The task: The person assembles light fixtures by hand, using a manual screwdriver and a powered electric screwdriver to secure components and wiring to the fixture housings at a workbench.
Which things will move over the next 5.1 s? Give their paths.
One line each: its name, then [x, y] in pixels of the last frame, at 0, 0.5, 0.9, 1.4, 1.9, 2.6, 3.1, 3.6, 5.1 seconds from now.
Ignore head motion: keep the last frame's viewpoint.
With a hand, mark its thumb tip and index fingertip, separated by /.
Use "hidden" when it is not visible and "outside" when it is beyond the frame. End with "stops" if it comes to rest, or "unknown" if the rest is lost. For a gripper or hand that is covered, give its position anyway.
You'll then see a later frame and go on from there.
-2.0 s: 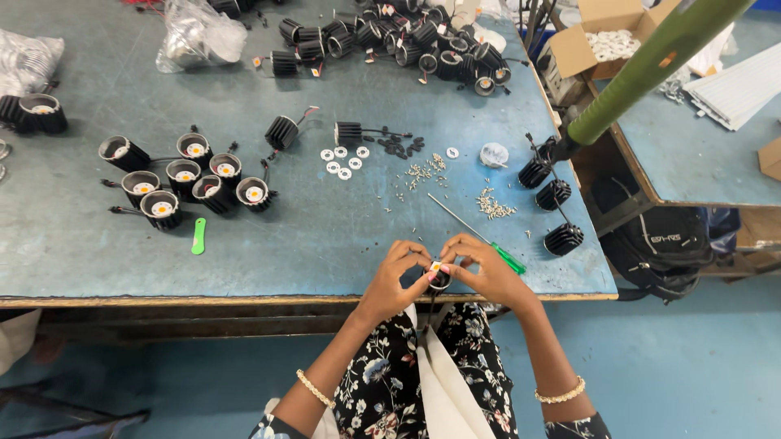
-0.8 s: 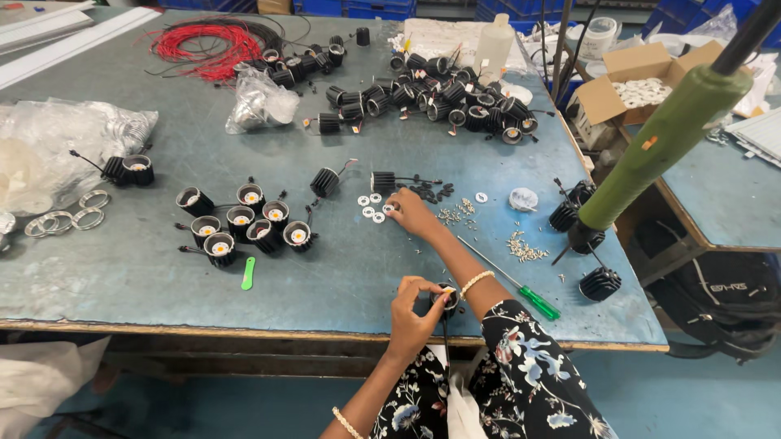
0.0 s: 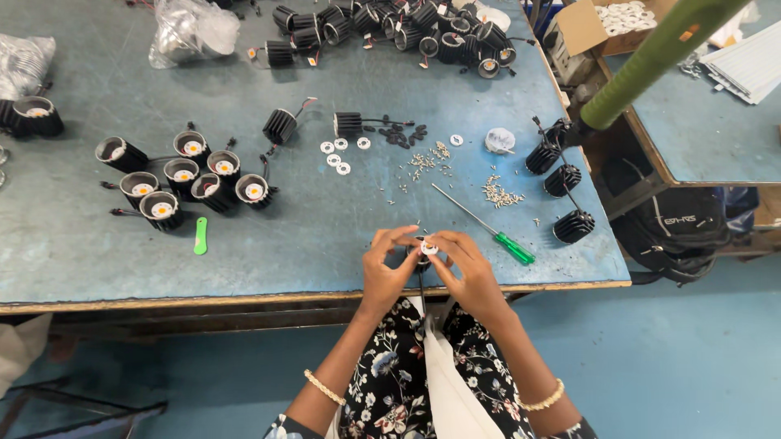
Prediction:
white round LED holder ring: [430, 246] [434, 249] [430, 252] [429, 250] [430, 255] [431, 257] [432, 253] [437, 252] [437, 263]
left hand: [422, 250]/[416, 226] [418, 251]/[415, 227] [418, 250]/[414, 231] [416, 250]/[408, 232] [421, 250]/[419, 238] [419, 251]/[415, 244] [416, 247]/[415, 243] [420, 252]/[416, 245] [420, 258]/[419, 254]
right hand: [432, 259]/[429, 240] [433, 257]/[429, 240] [433, 261]/[428, 245] [430, 258]/[426, 238] [428, 258]/[424, 242] [428, 253]/[423, 245] [429, 244]/[423, 240] [435, 245]/[428, 237] [436, 263]/[439, 264]

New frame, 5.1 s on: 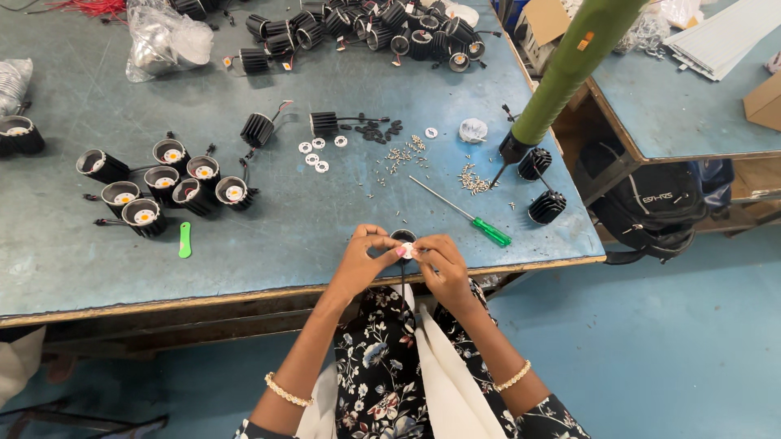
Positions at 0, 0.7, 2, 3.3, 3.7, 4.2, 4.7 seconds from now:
white round LED holder ring: [408, 250] [401, 234] [402, 231] [404, 237] [403, 232] stops
left hand: [401, 251]/[401, 248] [400, 238]/[399, 230] stops
right hand: [415, 255]/[418, 255] [410, 241]/[408, 230] [412, 233]/[408, 231] [430, 226]/[424, 223] [478, 149]/[481, 137] [474, 128]/[473, 127] [482, 126]/[476, 126]

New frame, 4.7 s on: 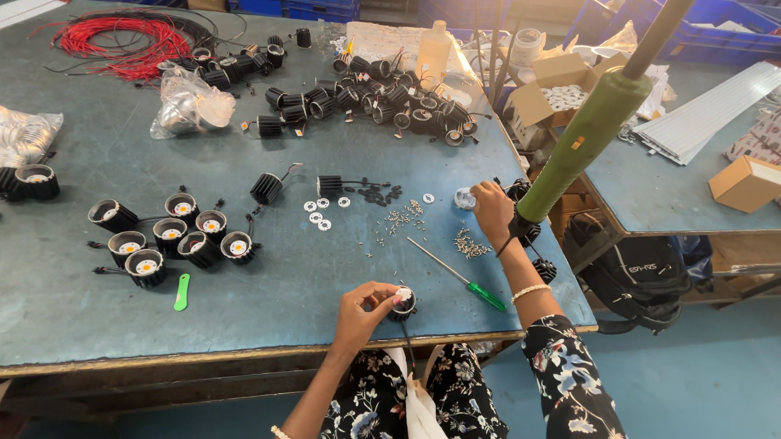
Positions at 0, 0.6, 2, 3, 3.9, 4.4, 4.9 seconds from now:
small translucent paste spatula: hidden hidden [514, 195] [421, 292] [416, 300] stops
left hand: [397, 299]/[398, 292] [397, 299]/[397, 292] [396, 297]/[396, 283] [395, 295]/[385, 271] stops
right hand: [477, 196]/[471, 195] [477, 196]/[474, 196] [536, 199]/[532, 197] [436, 296]/[433, 288] [426, 311]/[423, 300] [425, 317]/[418, 304] [431, 316]/[418, 301]

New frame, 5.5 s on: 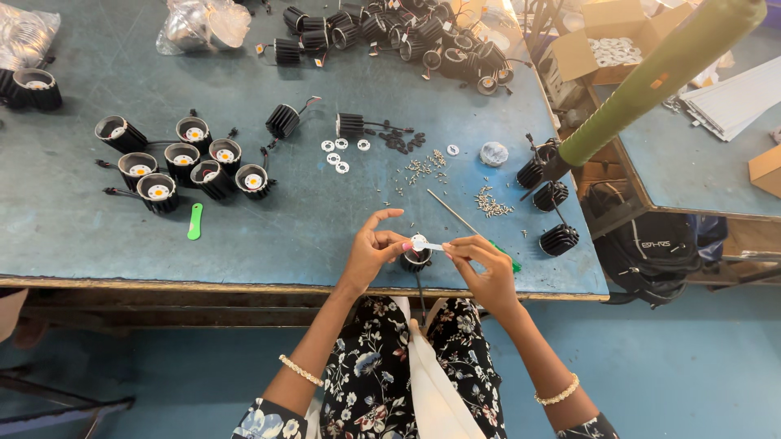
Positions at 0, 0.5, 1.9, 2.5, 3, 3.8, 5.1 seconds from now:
right hand: [451, 256]/[446, 247] [450, 251]/[446, 243] [451, 258]/[447, 250] [458, 250]/[452, 248] [511, 174]/[509, 168] [512, 207]/[503, 191] [523, 313]/[523, 306]

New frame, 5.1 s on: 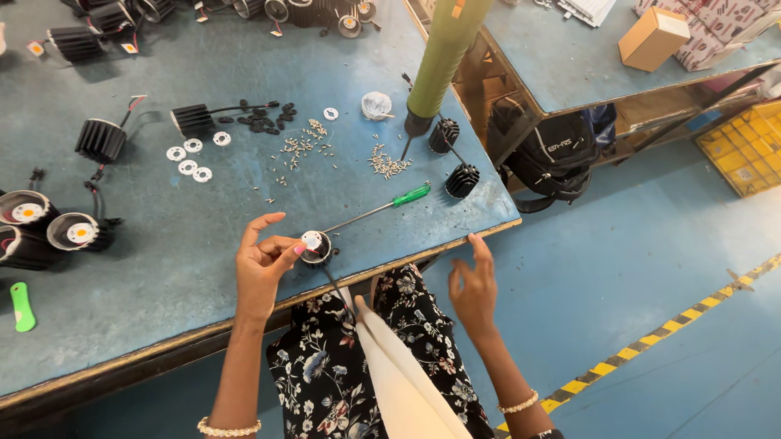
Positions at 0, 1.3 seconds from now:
right hand: [458, 269]/[456, 262] [408, 213]/[406, 198]

